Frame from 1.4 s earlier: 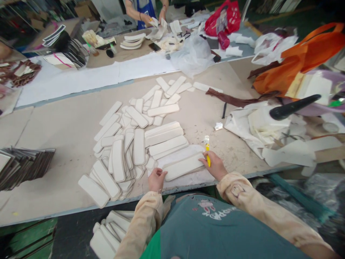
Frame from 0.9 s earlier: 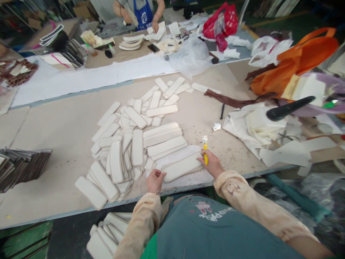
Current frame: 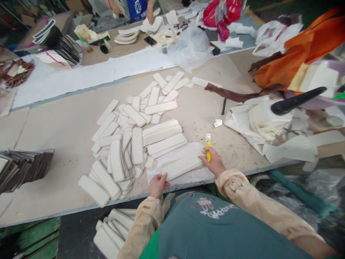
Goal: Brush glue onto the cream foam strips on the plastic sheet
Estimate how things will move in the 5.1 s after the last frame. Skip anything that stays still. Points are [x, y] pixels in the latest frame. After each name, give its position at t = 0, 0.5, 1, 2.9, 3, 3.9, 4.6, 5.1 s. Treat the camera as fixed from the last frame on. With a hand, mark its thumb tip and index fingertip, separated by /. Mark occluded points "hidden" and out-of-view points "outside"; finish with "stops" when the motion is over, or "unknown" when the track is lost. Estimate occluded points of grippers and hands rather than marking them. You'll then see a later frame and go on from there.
yellow-handled glue brush: [208, 150] [208, 150] [201, 156] [260, 162] [277, 168] [289, 173] [295, 167] [268, 153]
cream foam strip: [182, 166] [183, 165] [181, 166] [235, 175] [244, 181] [248, 168] [256, 163] [238, 154]
right hand: [202, 156]/[205, 152] [200, 157]/[204, 152] [198, 164]/[197, 162] [249, 183]/[255, 170] [267, 190]/[266, 175] [279, 183]/[281, 173] [283, 178]/[285, 169] unknown

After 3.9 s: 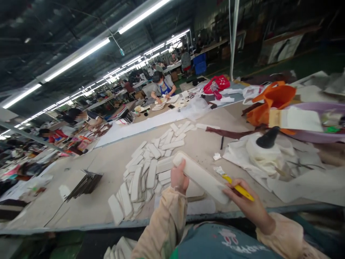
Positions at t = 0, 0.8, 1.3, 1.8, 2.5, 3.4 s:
yellow-handled glue brush: [234, 185] [243, 183] [222, 171] [205, 162] [194, 159] [209, 166]
cream foam strip: [201, 178] [209, 176] [196, 169] [182, 161] [176, 157] [170, 142]
left hand: [185, 159]/[184, 157] [185, 156]/[188, 155] [176, 151]/[181, 151] [167, 148]/[173, 146] [168, 152]/[169, 150] [164, 141]/[162, 141]
right hand: [226, 192]/[232, 187] [233, 190]/[241, 186] unknown

